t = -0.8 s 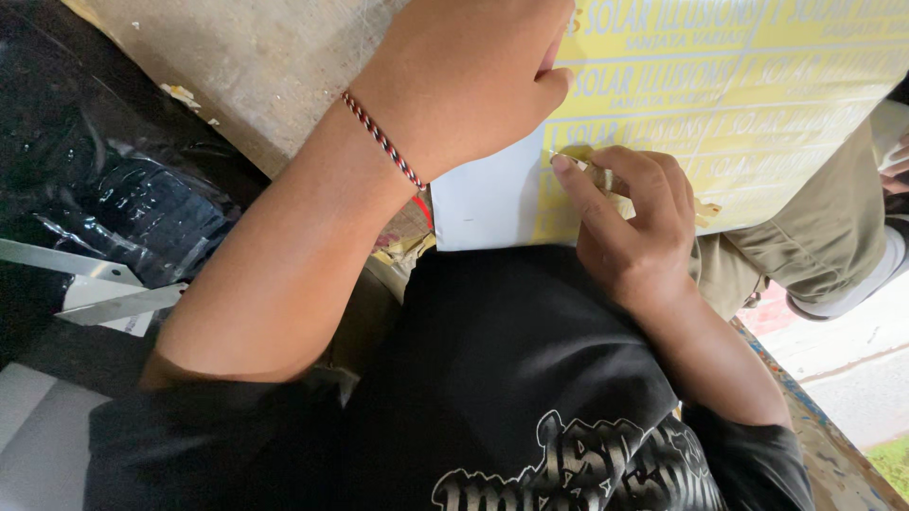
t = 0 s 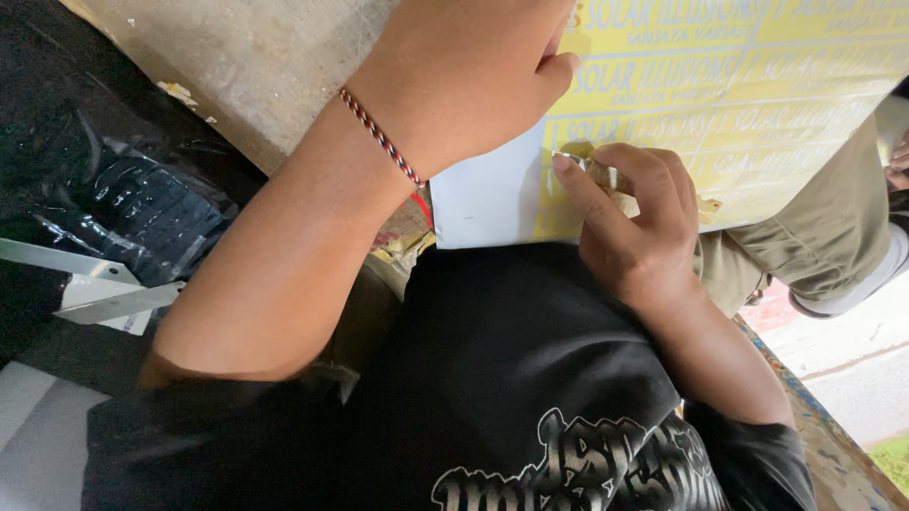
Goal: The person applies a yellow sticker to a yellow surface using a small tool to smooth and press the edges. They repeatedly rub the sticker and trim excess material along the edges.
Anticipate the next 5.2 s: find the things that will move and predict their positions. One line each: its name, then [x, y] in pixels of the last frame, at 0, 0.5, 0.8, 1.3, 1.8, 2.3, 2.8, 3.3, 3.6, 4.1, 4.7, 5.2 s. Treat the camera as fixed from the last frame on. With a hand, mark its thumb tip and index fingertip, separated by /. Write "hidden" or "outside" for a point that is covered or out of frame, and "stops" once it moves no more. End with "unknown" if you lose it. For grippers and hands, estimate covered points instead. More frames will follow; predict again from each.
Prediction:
small metal craft knife: [608, 177] [610, 172] [659, 177] [669, 180] [665, 173] [655, 170] [680, 180] [695, 188] [697, 191] [695, 186] [691, 181] [686, 175]
left hand: [570, 63]/[541, 46] [583, 102]/[557, 85] [576, 155]/[574, 140] [632, 159]/[617, 145] [623, 151]/[610, 134] [628, 143]/[624, 127] [648, 126]/[631, 119] [656, 150]/[637, 148] [657, 153]/[634, 151] [649, 154]/[630, 151] [640, 158]/[630, 149] [647, 144]/[620, 130]
right hand: [601, 190]/[561, 160] [607, 176]/[618, 175] [649, 173]/[669, 185] [654, 179]/[665, 184] [650, 178]/[663, 178] [646, 176]/[663, 176] [667, 186]/[679, 170] [663, 191]/[675, 173] [663, 194]/[677, 177] [662, 187]/[671, 173] [664, 188]/[665, 173] [661, 181]/[660, 161]

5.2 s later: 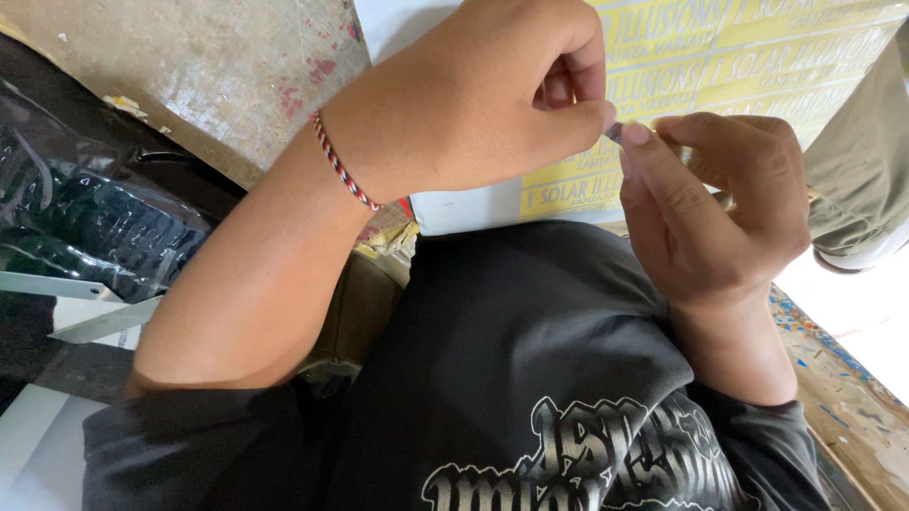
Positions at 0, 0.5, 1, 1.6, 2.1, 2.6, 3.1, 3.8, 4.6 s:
small metal craft knife: [665, 146] [648, 152] [595, 133] [597, 127] [600, 120] [602, 118] [600, 119] [667, 126] [679, 109]
left hand: [613, 117]/[583, 104] [534, 77]/[487, 78] [500, 90]/[497, 69] [501, 96]/[480, 82] [500, 90]/[490, 68] [512, 94]/[498, 52] [517, 95]/[500, 49] [503, 91]/[485, 67] [509, 101]/[479, 80]
right hand: [640, 154]/[633, 134] [616, 154]/[597, 135] [580, 143]/[560, 123] [595, 150]/[558, 123] [602, 141]/[564, 124] [600, 139]/[563, 126] [603, 142]/[560, 122] [670, 157]/[640, 130] [697, 145]/[680, 113]

